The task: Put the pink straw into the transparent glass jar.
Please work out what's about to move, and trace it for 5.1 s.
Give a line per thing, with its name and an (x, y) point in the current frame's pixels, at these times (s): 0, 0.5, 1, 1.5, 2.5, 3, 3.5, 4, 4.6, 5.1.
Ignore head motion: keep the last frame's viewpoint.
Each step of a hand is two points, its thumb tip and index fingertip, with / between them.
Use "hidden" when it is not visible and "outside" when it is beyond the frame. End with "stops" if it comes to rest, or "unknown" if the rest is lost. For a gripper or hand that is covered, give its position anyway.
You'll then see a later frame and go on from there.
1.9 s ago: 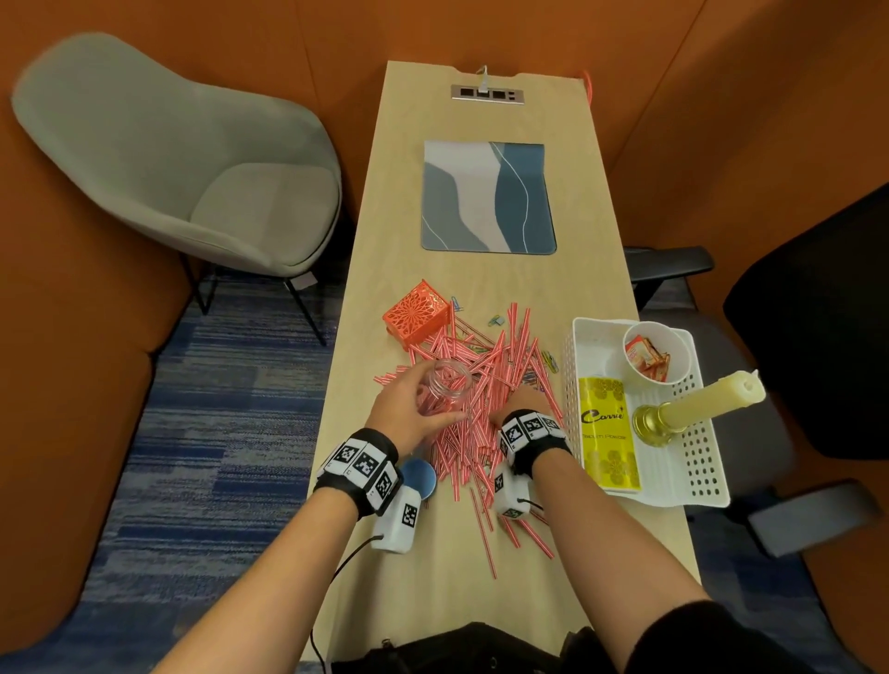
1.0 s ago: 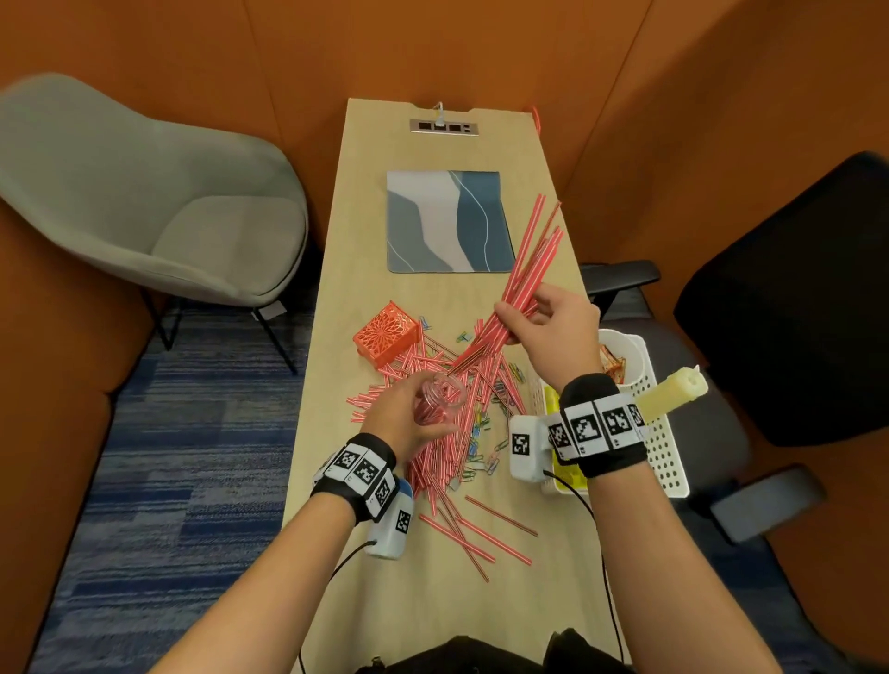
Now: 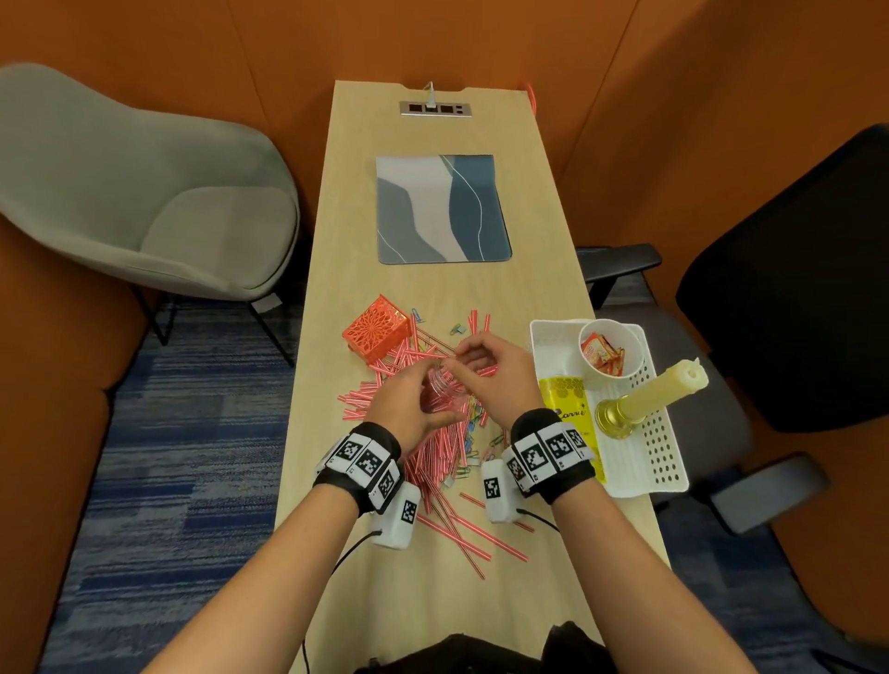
transparent glass jar: (442, 389) (424, 381) (376, 380) (381, 384) (431, 393) (443, 379) (437, 379) (411, 375) (390, 387) (401, 384)
bunch of pink straws: (447, 378) (425, 378) hidden hidden hidden hidden hidden hidden hidden hidden
bunch of pink straws: hidden hidden hidden (430, 407) (485, 320) (469, 358) (454, 366) hidden hidden hidden
bunch of pink straws: hidden hidden hidden hidden hidden hidden hidden hidden (460, 393) (478, 394)
left hand: (470, 416)/(442, 359) (451, 401)/(424, 348) (399, 399)/(374, 353) (405, 407)/(377, 360) (455, 424)/(435, 364) (469, 408)/(440, 352) (462, 410)/(436, 353) (436, 401)/(408, 349) (415, 411)/(389, 363) (426, 410)/(399, 362)
right hand: (447, 362)/(457, 353) (439, 327)/(426, 323) (416, 436)/(460, 392) (433, 423)/(446, 419) (470, 319)/(483, 305) (460, 351)/(480, 339) (473, 334)/(472, 327) (459, 343)/(462, 344) (450, 431)/(469, 403) (460, 405)/(487, 410)

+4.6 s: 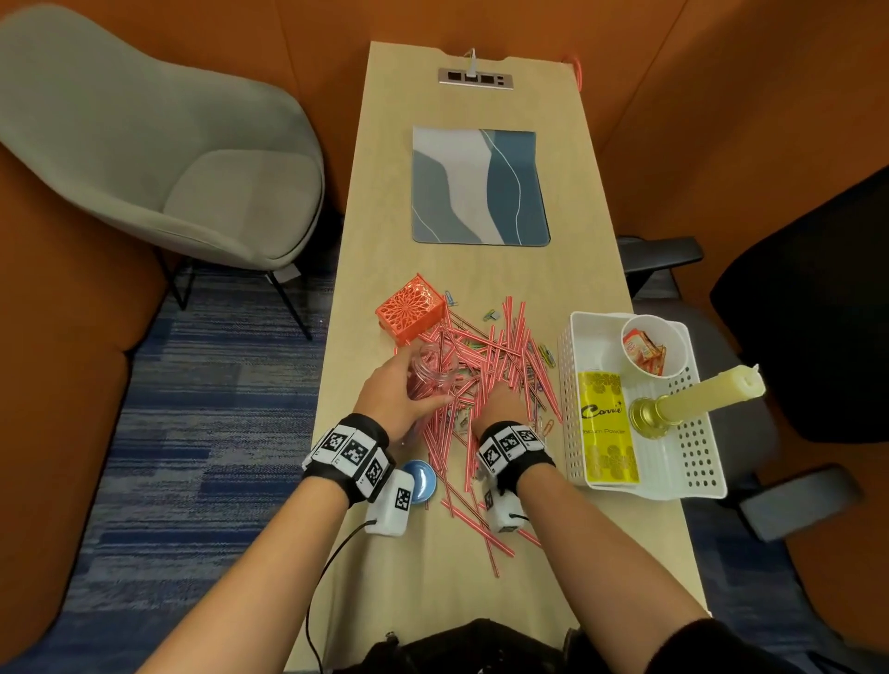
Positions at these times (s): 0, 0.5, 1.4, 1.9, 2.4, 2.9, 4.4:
transparent glass jar: (429, 372) (440, 371) (474, 364) (470, 372) (456, 368) (456, 376) (452, 375)
bunch of pink straws: (493, 382) (519, 386) (516, 346) (504, 351) (472, 339) (463, 359) hidden
left hand: (454, 400)/(428, 348) (466, 399)/(438, 348) (504, 396)/(473, 340) (498, 405)/(474, 349) (487, 399)/(458, 337) (484, 417)/(471, 348) (473, 411)/(450, 349)
right hand: (482, 420)/(501, 393) (500, 396)/(527, 403) (521, 314)/(509, 324) (485, 315)/(486, 326) (481, 313)/(485, 303) (458, 339)/(453, 320) (482, 351)/(482, 337)

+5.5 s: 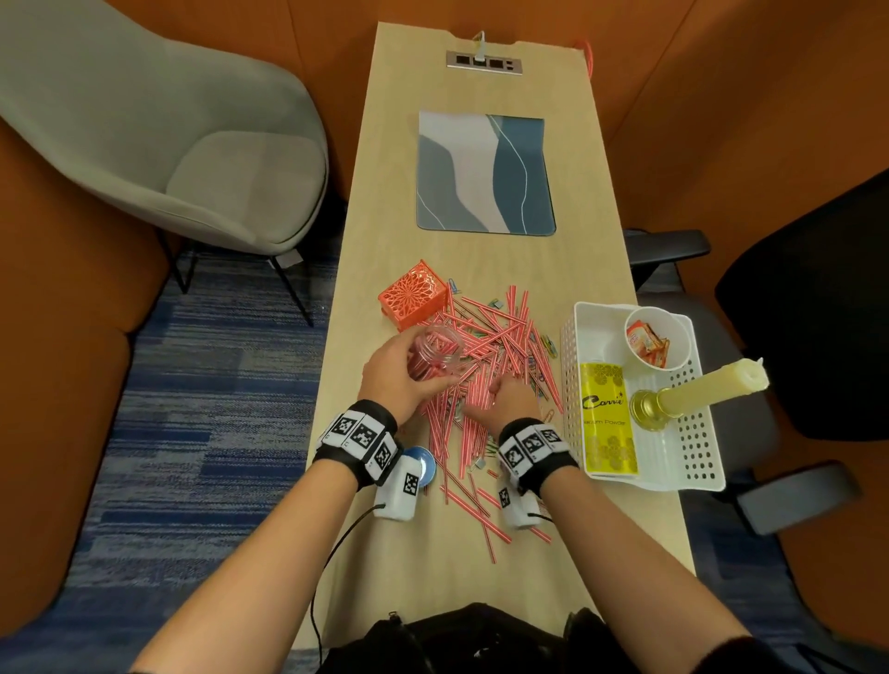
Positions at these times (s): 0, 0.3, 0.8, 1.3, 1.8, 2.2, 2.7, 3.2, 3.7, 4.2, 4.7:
transparent glass jar: (433, 356) (395, 344) (414, 359) (457, 366) (466, 378) (470, 369) (477, 369) (473, 370) (462, 369) (397, 362) (389, 372)
bunch of pink straws: (478, 403) (475, 406) (490, 413) (524, 300) (550, 301) (535, 341) (515, 350) (507, 362) (495, 358) (428, 336) (417, 346)
left hand: (463, 378)/(433, 330) (426, 342)/(386, 318) (433, 383)/(408, 338) (472, 396)/(463, 340) (473, 413)/(471, 354) (481, 401)/(469, 345) (486, 404)/(481, 348) (481, 404)/(472, 344) (472, 401)/(465, 343) (417, 388)/(396, 335) (411, 400)/(389, 350)
right hand: (460, 406)/(491, 391) (464, 411)/(493, 390) (481, 416)/(503, 404) (522, 297)/(532, 277) (546, 295)/(556, 292) (523, 335)/(531, 332) (512, 333)/(505, 332) (504, 363)/(502, 374) (517, 367)/(509, 387) (439, 414)/(464, 392) (458, 406)/(463, 383)

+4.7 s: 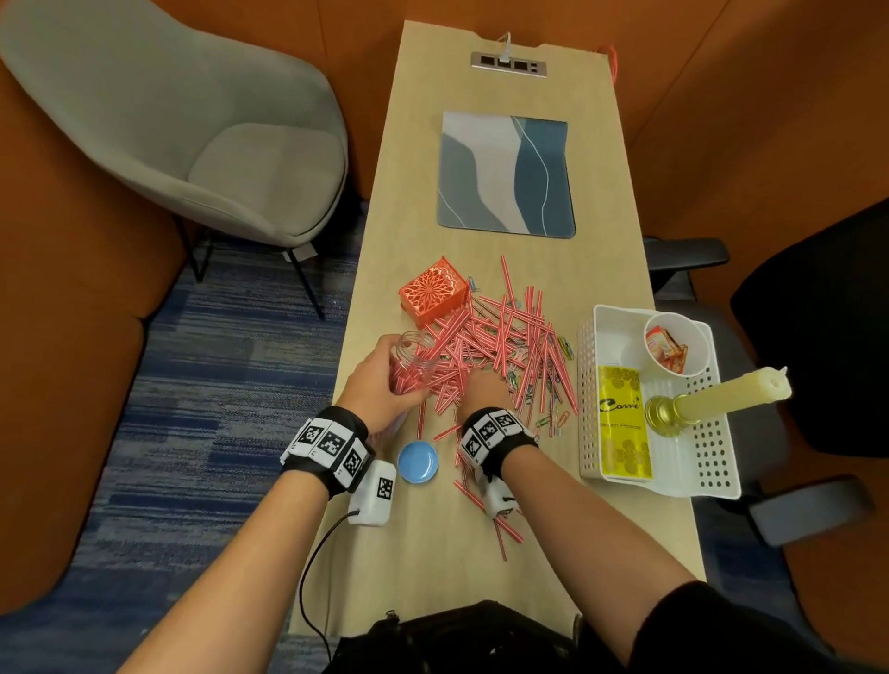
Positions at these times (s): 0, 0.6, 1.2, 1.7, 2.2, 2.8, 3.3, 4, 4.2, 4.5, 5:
transparent glass jar: (410, 366) (447, 363) (485, 374) (495, 355) (502, 367) (499, 371) (503, 369) (459, 330) (451, 319) (453, 320) (457, 332)
bunch of pink straws: (439, 341) (477, 343) hidden hidden hidden hidden hidden hidden hidden hidden hidden
bunch of pink straws: hidden (525, 384) (548, 322) (528, 334) (534, 351) (522, 358) hidden hidden hidden hidden hidden
left hand: (431, 394)/(410, 344) (462, 393)/(449, 339) (497, 407)/(491, 353) (513, 382)/(499, 320) (517, 400)/(509, 340) (514, 402)/(505, 341) (517, 410)/(506, 340) (489, 352)/(461, 303) (479, 341)/(452, 295) (480, 341)/(453, 294) (482, 353)/(455, 307)
right hand: (474, 403)/(480, 381) (534, 362)/(547, 349) (553, 309)/(565, 293) (538, 325)/(531, 324) (534, 342)/(531, 343) (574, 333)/(564, 321) (542, 339)/(564, 292) (554, 304)/(555, 299) (523, 336)/(557, 333) (516, 329)/(534, 338) (526, 327)/(549, 331)

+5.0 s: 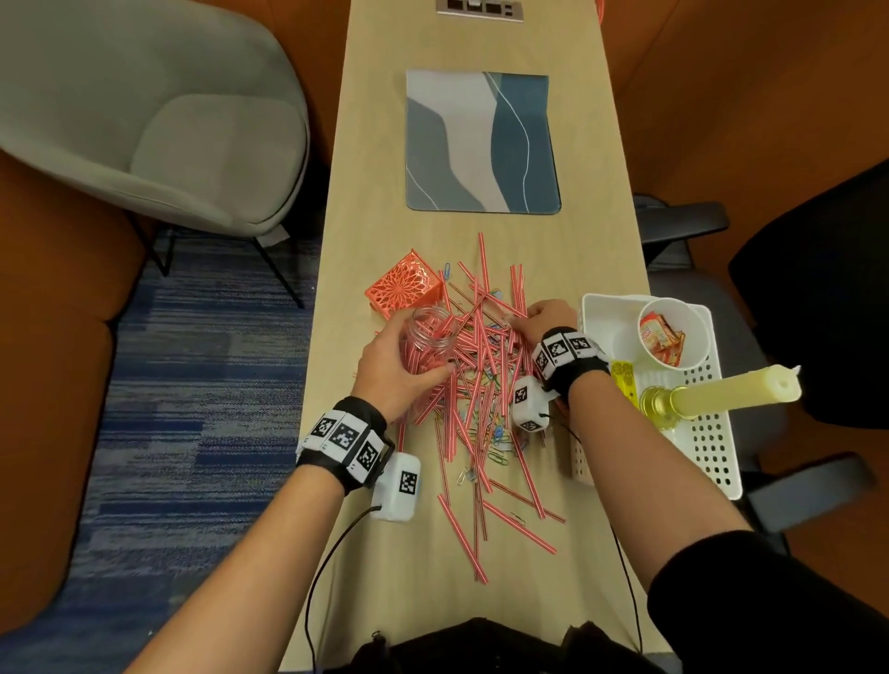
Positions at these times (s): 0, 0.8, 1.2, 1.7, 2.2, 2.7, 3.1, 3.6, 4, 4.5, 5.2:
transparent glass jar: (428, 343) (474, 389) (487, 391) (477, 370) (468, 367) (465, 376) (455, 388) (443, 391) (425, 387) (420, 390) (407, 380)
bunch of pink straws: (521, 327) (646, 246) (568, 256) (537, 325) (502, 369) (471, 377) (458, 378) (460, 389) (432, 391) (435, 370) hidden
left hand: (457, 366)/(425, 313) (494, 426)/(484, 366) (517, 424)/(501, 355) (506, 407)/(486, 333) (496, 404)/(473, 330) (492, 413)/(477, 341) (483, 425)/(464, 360) (471, 433)/(447, 357) (459, 425)/(430, 349) (447, 438)/(433, 360) (437, 413)/(420, 341)
right hand: (510, 321)/(534, 327) (643, 204)/(630, 246) (556, 226)/(532, 270) (530, 302)/(507, 335) (490, 345)/(498, 347) (475, 358)/(474, 355) (466, 369)/(466, 352) (464, 366)/(467, 356) (435, 356)/(440, 347) (441, 326)/(446, 275) (410, 359)/(404, 355)

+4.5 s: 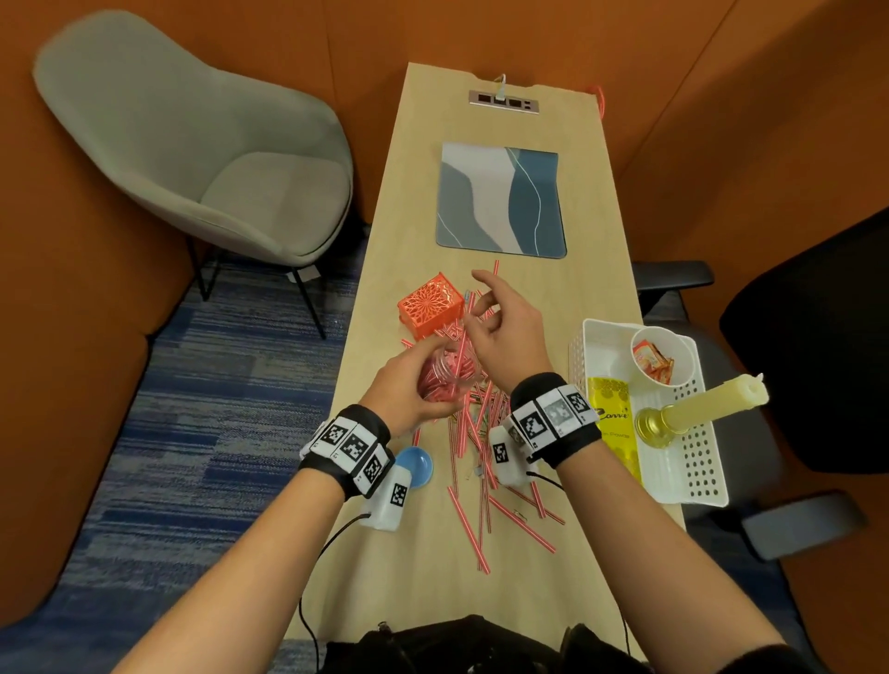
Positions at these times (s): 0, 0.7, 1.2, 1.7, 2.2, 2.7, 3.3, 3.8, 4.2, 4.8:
transparent glass jar: (444, 368) (434, 361) (423, 356) (420, 368) (434, 372) (469, 384) (467, 416) (416, 403) (346, 359) (357, 362)
bunch of pink straws: hidden hidden hidden (481, 414) (499, 415) (524, 329) (471, 417) hidden hidden hidden
left hand: (464, 410)/(457, 345) (457, 391)/(447, 331) (442, 383)/(426, 330) (438, 397)/(423, 344) (453, 402)/(439, 345) (487, 421)/(476, 361) (495, 452)/(483, 382) (452, 417)/(417, 363) (378, 365)/(338, 322) (387, 372)/(357, 328)
right hand: (468, 311)/(475, 272) (440, 337)/(436, 333) (453, 429)/(482, 423) (461, 423)/(472, 423) (500, 408)/(510, 415) (513, 332)/(513, 328) (479, 389)/(469, 379) (499, 367)/(493, 358) (433, 404)/(424, 361) (429, 374)/(425, 372)

